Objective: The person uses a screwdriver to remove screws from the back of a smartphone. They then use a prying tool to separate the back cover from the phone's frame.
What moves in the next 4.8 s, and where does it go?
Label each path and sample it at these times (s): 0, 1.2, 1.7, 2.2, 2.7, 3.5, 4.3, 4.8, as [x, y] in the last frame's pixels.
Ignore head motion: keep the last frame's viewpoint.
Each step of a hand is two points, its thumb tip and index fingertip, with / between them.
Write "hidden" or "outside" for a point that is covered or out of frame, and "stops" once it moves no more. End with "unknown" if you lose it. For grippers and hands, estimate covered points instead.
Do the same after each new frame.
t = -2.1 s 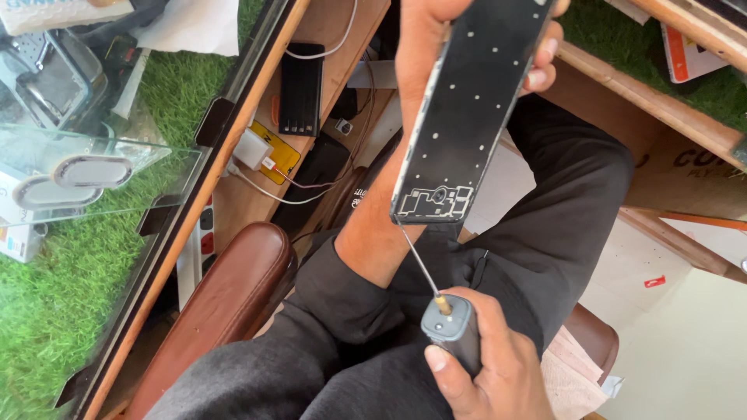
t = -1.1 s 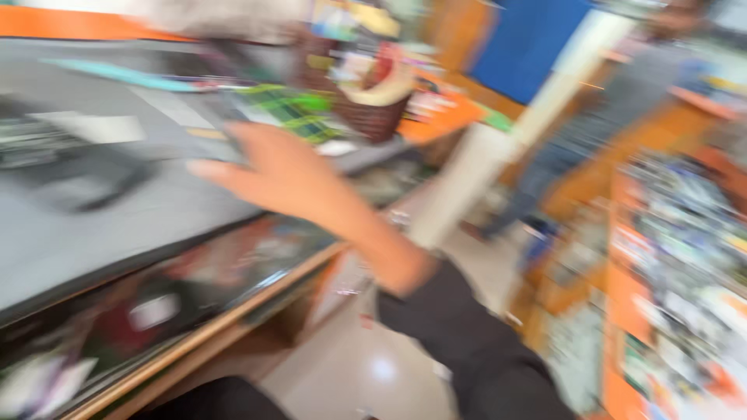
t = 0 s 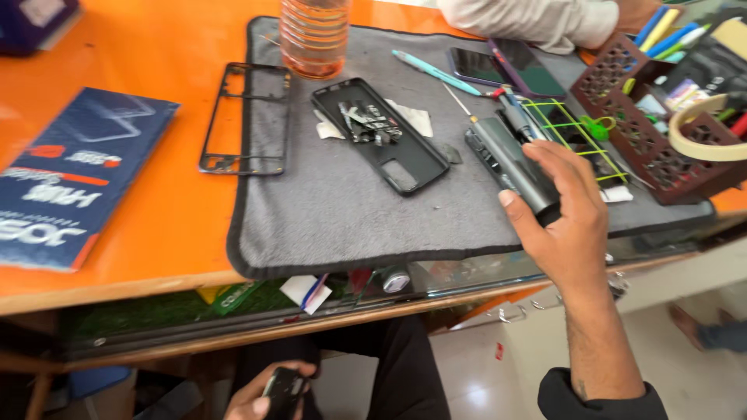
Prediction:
black smartphone body: [282, 394] [193, 298] [258, 154] [277, 145] [288, 165] [300, 173] [298, 176] [299, 179]
grey electric screwdriver: [514, 169] hidden hidden hidden hidden [467, 124] stops
thin metal prying blade: [452, 154] [437, 148] [252, 82] [221, 91] [218, 100] [220, 97] [221, 117] [218, 117]
left hand: [262, 395]/[298, 368] [60, 222]/[175, 144] [157, 126]/[211, 79] [212, 129]/[246, 91] [213, 145]/[250, 110] [222, 146]/[257, 108] [217, 134]/[268, 97] [208, 131]/[264, 95]
right hand: [506, 196]/[530, 154] [434, 159]/[439, 140] [294, 93]/[276, 59] [249, 107]/[234, 89] [245, 115]/[246, 99] [240, 111]/[242, 99] [245, 127]/[242, 110] [248, 135]/[251, 122]

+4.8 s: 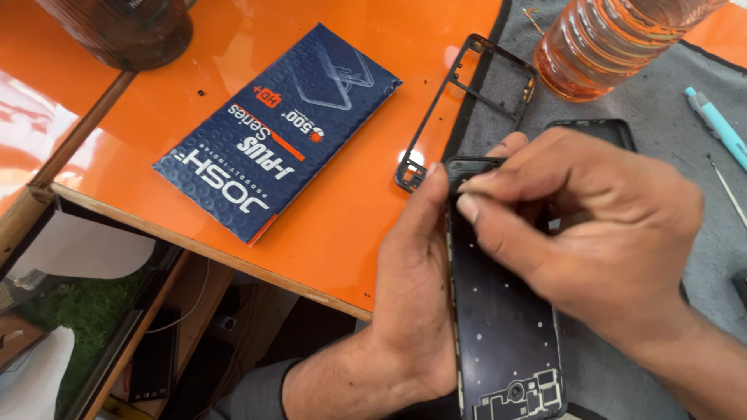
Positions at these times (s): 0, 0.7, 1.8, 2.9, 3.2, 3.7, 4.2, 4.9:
black smartphone body: [504, 292] [491, 287] [488, 272] [496, 270] [499, 274] [495, 269] [498, 261] [484, 249]
thin metal prying blade: [472, 194] [461, 207] [459, 293] [481, 307] [476, 313] [470, 346] [480, 391] [470, 403]
left hand: [434, 169]/[522, 152] [422, 165]/[509, 141] [411, 158]/[497, 141] [417, 168]/[505, 137] [419, 166]/[508, 142] [412, 159]/[501, 137] [412, 158]/[499, 136] [404, 145]/[501, 134]
right hand: [481, 211]/[498, 203] [477, 257]/[493, 247] [472, 306]/[495, 285] [483, 319]/[486, 293] [483, 324]/[489, 301] [475, 340]/[483, 325] [484, 396]/[479, 373] [482, 396]/[481, 388]

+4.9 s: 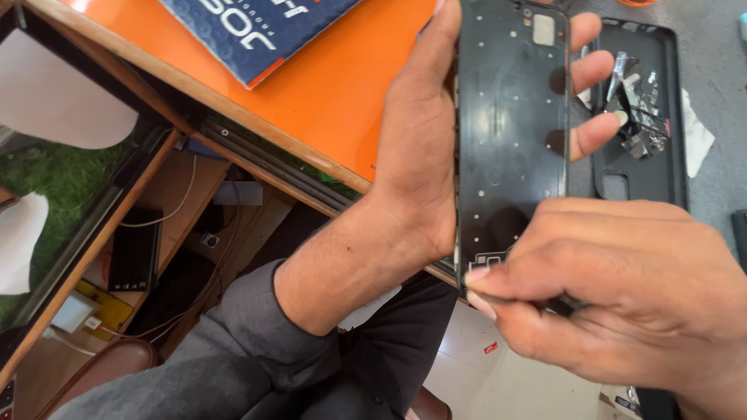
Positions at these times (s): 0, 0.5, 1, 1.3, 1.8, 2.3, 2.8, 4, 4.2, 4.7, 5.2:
black smartphone body: [514, 149] [512, 145] [515, 150] [517, 149] [510, 140] [508, 136] [512, 126] [512, 134] [510, 136] [511, 133] [515, 148]
thin metal prying blade: [481, 292] [479, 287] [496, 293] [477, 284] [484, 267] [486, 261] [492, 202] [498, 167] [492, 190] [497, 144] [504, 177]
left hand: [446, 6]/[561, 8] outside/[559, 12] [463, 6]/[567, 17] [470, 2]/[574, 23] [435, 3]/[550, 3] outside outside outside outside outside [447, 6]/outside
right hand: [493, 288]/[498, 275] [500, 285]/[487, 267] [509, 295]/[489, 271] [479, 286]/[485, 257] [479, 273]/[491, 249] [492, 263]/[492, 243] [492, 206]/[503, 190] [485, 183]/[495, 164] [480, 197]/[494, 181] [486, 170]/[499, 150] [489, 250]/[509, 238]

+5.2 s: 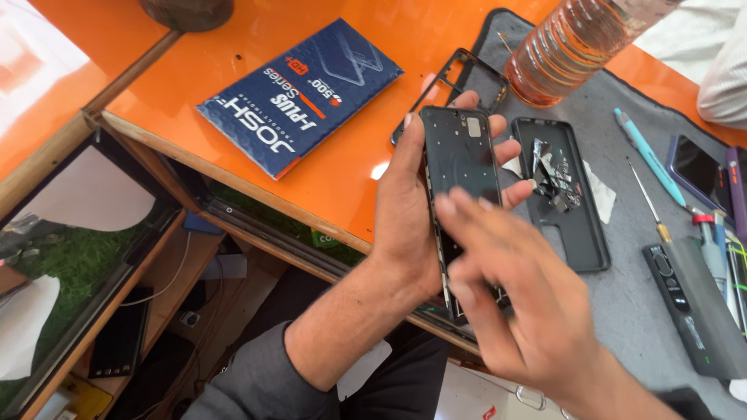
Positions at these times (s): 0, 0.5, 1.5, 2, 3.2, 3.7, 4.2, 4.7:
thin metal prying blade: [460, 224] [468, 247] [460, 238] stops
left hand: [407, 119]/[471, 100] [410, 116]/[485, 109] [410, 123]/[479, 110] [411, 122]/[479, 113] [400, 124]/[467, 108] [399, 126]/[463, 107] stops
right hand: [457, 272]/[467, 260] [470, 261]/[473, 240] [461, 245]/[464, 232] [460, 248]/[466, 235] [458, 245]/[465, 231] [455, 249]/[461, 235] [451, 245]/[458, 231] [451, 242]/[458, 230]

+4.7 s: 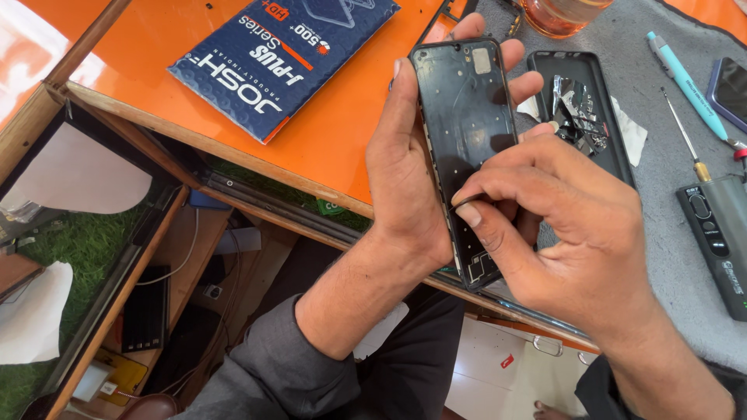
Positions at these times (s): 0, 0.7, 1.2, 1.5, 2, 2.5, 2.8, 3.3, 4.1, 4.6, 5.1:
black smartphone body: [469, 161] [469, 163] [466, 162] [465, 163] [462, 163] [477, 181] [482, 188] [484, 190] [475, 189] stops
thin metal prying blade: [470, 199] [469, 203] [467, 201] [465, 201] [460, 190] [464, 143] [468, 117] [466, 58] [491, 53] [501, 62] [517, 62]
left hand: [393, 66]/[471, 41] [392, 68]/[472, 39] [390, 72]/[469, 41] [390, 74]/[469, 41] [389, 72]/[466, 48] [407, 80]/[487, 40] [417, 78]/[493, 39] [427, 83]/[503, 60] [427, 83]/[501, 38] [423, 84]/[499, 39] [421, 86]/[505, 43]
right hand: [464, 205]/[471, 192] [458, 210]/[469, 194] [457, 208]/[468, 192] [454, 208]/[465, 191] [455, 194]/[461, 180] [459, 154]/[470, 137] [465, 124]/[476, 105] [459, 68]/[469, 55] [479, 61]/[495, 75] [490, 69]/[502, 86] [505, 65]/[514, 85]

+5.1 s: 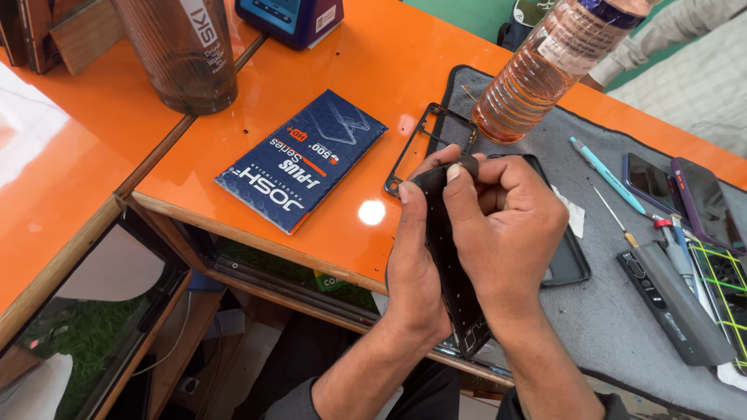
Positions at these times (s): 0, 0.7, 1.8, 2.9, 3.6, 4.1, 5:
black smartphone body: [447, 259] [446, 249] [457, 287] [424, 319] [425, 351] [424, 354] [446, 358]
thin metal prying blade: [466, 166] [477, 158] [553, 358] [428, 415] [433, 398] [421, 397] [470, 348]
left hand: [400, 187]/[455, 153] [394, 191]/[448, 153] [379, 268]/[436, 175] [286, 301]/[406, 222] [294, 357]/[441, 263] [284, 369]/[443, 276] [333, 306]/[442, 279]
right hand: [458, 168]/[466, 180] [469, 159]/[476, 173] [528, 357]/[516, 314] outside/[433, 417] [436, 397]/[444, 373] [414, 402]/[425, 380] [473, 358]/[477, 348]

